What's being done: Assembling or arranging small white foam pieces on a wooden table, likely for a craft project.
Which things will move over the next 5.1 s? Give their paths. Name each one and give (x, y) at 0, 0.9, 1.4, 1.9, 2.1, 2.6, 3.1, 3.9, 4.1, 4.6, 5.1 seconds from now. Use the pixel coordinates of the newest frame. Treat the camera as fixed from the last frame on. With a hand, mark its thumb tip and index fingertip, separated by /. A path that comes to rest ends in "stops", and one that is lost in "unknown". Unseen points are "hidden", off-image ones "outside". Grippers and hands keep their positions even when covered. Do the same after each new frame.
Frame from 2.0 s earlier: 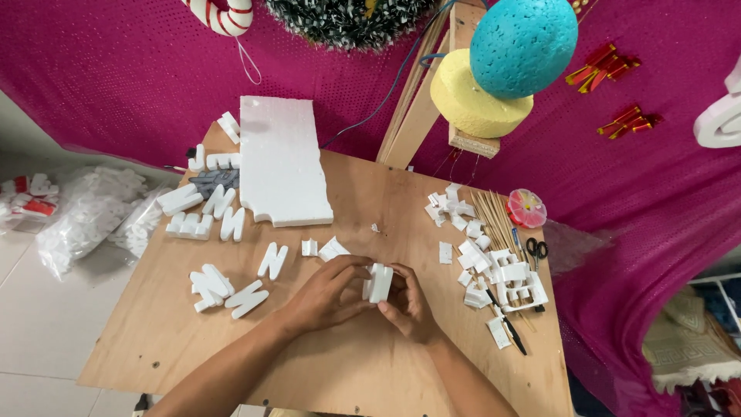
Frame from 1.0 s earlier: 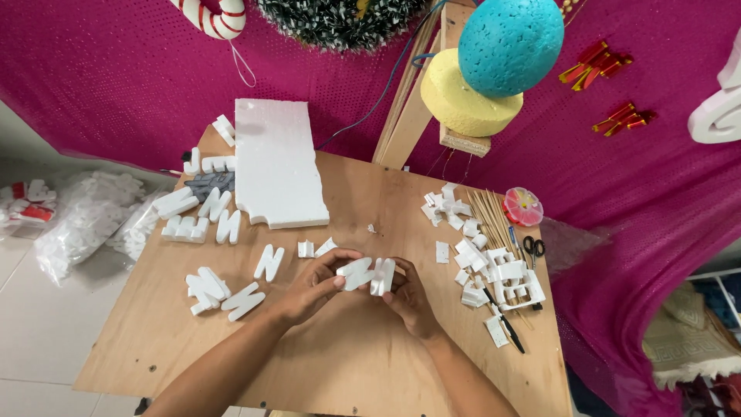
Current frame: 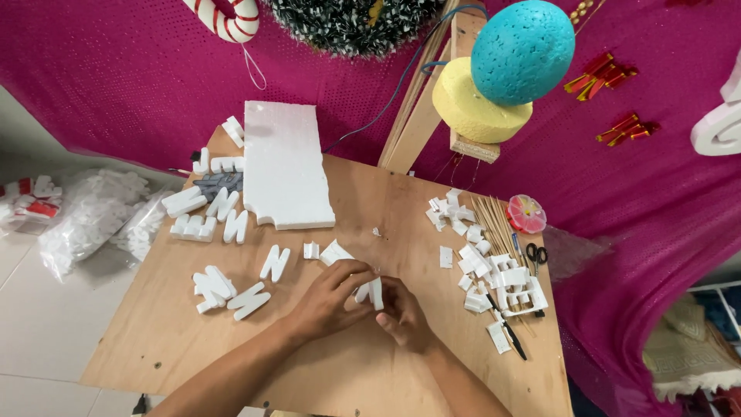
white foam letter piece: (377, 294) (410, 249) (416, 238) (403, 226) (401, 229) (398, 232) (393, 231) stops
left hand: (377, 300)/(374, 275) (362, 284)/(369, 272) (376, 234)/(380, 215) (369, 232)/(382, 215) (369, 231)/(384, 216) (377, 236)/(385, 226) (374, 232)/(379, 225) stops
right hand: (379, 315)/(371, 282) (407, 265)/(422, 245) (415, 248)/(425, 236) (412, 235)/(409, 223) (412, 238)/(409, 224) (408, 238)/(407, 229) stops

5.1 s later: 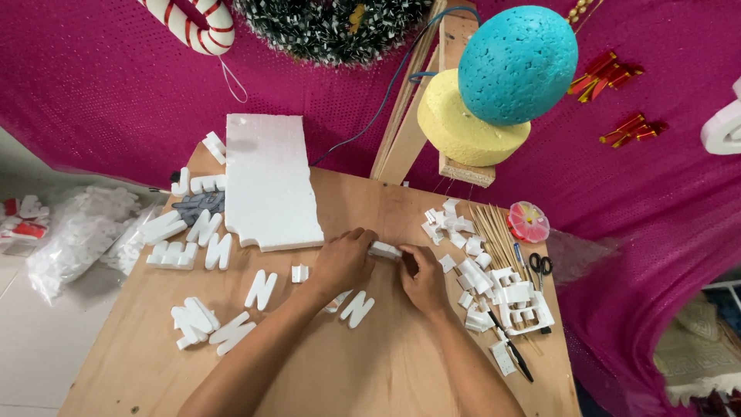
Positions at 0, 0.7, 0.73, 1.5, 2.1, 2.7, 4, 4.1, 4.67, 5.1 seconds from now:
right hand: (400, 259)/(398, 247) (401, 259)/(401, 248) (401, 259)/(401, 248) (402, 259)/(405, 248) (403, 260)/(407, 249) (404, 261)/(409, 250) stops

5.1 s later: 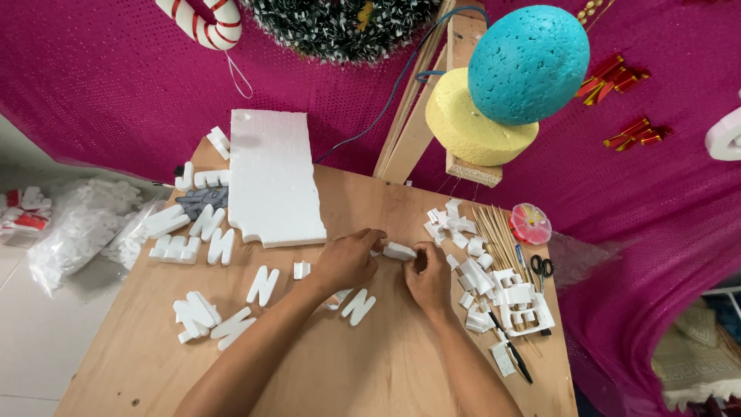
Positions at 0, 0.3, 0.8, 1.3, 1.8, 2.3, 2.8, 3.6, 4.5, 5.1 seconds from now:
white foam letter piece: (399, 251) (399, 251) (401, 251) (402, 251) (402, 250) (402, 251) (402, 250) (416, 243) (407, 230) (407, 230)
left hand: (366, 259)/(382, 238) (366, 259)/(382, 239) (366, 260)/(382, 239) (367, 260)/(382, 238) (367, 260)/(382, 239) (367, 260)/(382, 240) (368, 259)/(381, 241) (367, 253)/(367, 245) (367, 253)/(370, 243) (364, 255)/(368, 256)
right hand: (412, 260)/(415, 250) (412, 259)/(416, 249) (413, 260)/(416, 250) (414, 260)/(417, 250) (414, 260)/(418, 249) (414, 260)/(418, 250) (414, 258)/(418, 249) (420, 253)/(426, 239) (417, 249)/(418, 246) (362, 313)/(376, 288)

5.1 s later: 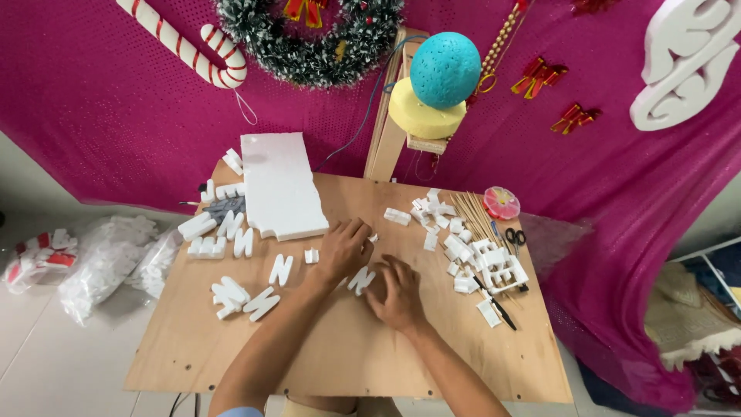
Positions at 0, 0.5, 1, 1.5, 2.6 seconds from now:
white foam letter N: (361, 280) (357, 282) (351, 291) (356, 290) (384, 272)
left hand: (363, 237)/(366, 237) (339, 269)/(343, 270) (336, 265)/(341, 265) (333, 260)/(339, 257) (343, 271)/(350, 269)
right hand: (366, 287)/(376, 265) (362, 303)/(367, 279) (371, 304)/(373, 282) (360, 303)/(364, 280) (392, 276)/(388, 267)

